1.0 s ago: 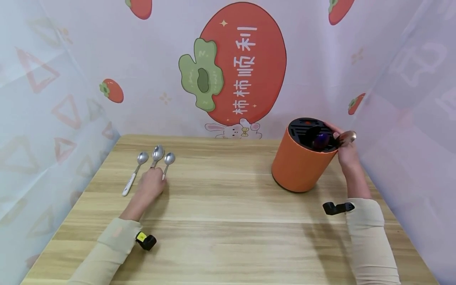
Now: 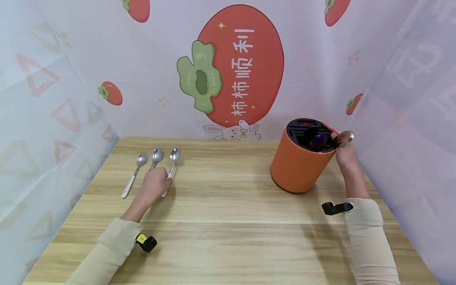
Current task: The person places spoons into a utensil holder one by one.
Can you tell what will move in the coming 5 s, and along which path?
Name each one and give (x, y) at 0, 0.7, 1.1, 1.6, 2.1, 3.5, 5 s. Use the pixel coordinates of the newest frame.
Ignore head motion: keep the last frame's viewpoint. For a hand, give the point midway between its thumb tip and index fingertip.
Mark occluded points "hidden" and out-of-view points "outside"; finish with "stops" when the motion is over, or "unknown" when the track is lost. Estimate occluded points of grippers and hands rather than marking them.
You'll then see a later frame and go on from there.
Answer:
white-handled metal spoon: (170, 173) (190, 169) (205, 165) (226, 163) (252, 154) (289, 133) hidden
left hand: (162, 183) (185, 176) (200, 174) (222, 173) (246, 166) (285, 145) (296, 136)

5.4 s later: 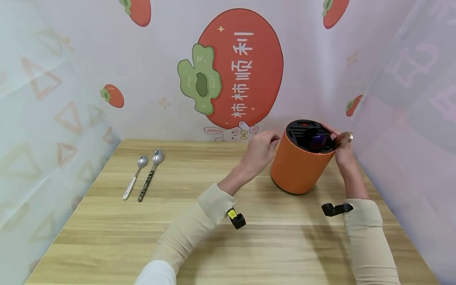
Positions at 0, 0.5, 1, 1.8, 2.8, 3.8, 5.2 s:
large spoon with black patterned handle: (151, 174) (151, 174) (151, 174) (151, 174) (150, 173) (151, 174) (178, 159)
left hand: (277, 141) (251, 150) (230, 157) (189, 169) (142, 182) (141, 185) (173, 173)

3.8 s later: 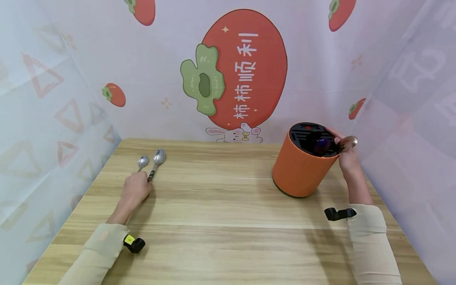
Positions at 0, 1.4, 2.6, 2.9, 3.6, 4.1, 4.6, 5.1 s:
large spoon with black patterned handle: (152, 174) (180, 160) (237, 147) (255, 144) (286, 125) (312, 111) (313, 112) (309, 128)
left hand: (141, 185) (175, 174) (232, 164) (249, 160) (280, 144) (304, 130) (309, 127) (306, 133)

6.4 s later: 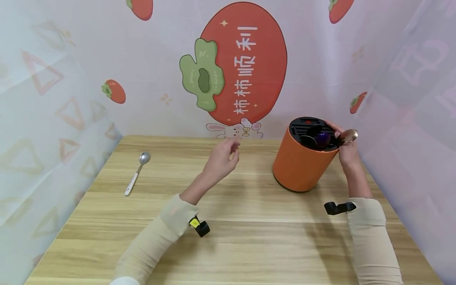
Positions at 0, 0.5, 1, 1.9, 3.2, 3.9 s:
white-handled metal spoon: (137, 173) (137, 173) (137, 173) (137, 173) (140, 173) (158, 163)
left hand: (236, 149) (217, 159) (195, 169) (157, 174) (131, 183) (151, 171)

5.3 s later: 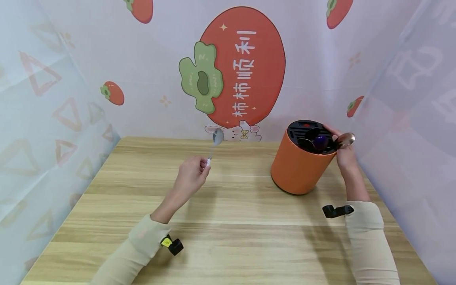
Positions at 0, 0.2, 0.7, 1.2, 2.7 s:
white-handled metal spoon: (209, 158) (219, 156) (240, 146) (267, 131) (302, 129)
left hand: (205, 166) (214, 165) (237, 156) (264, 139) (300, 132)

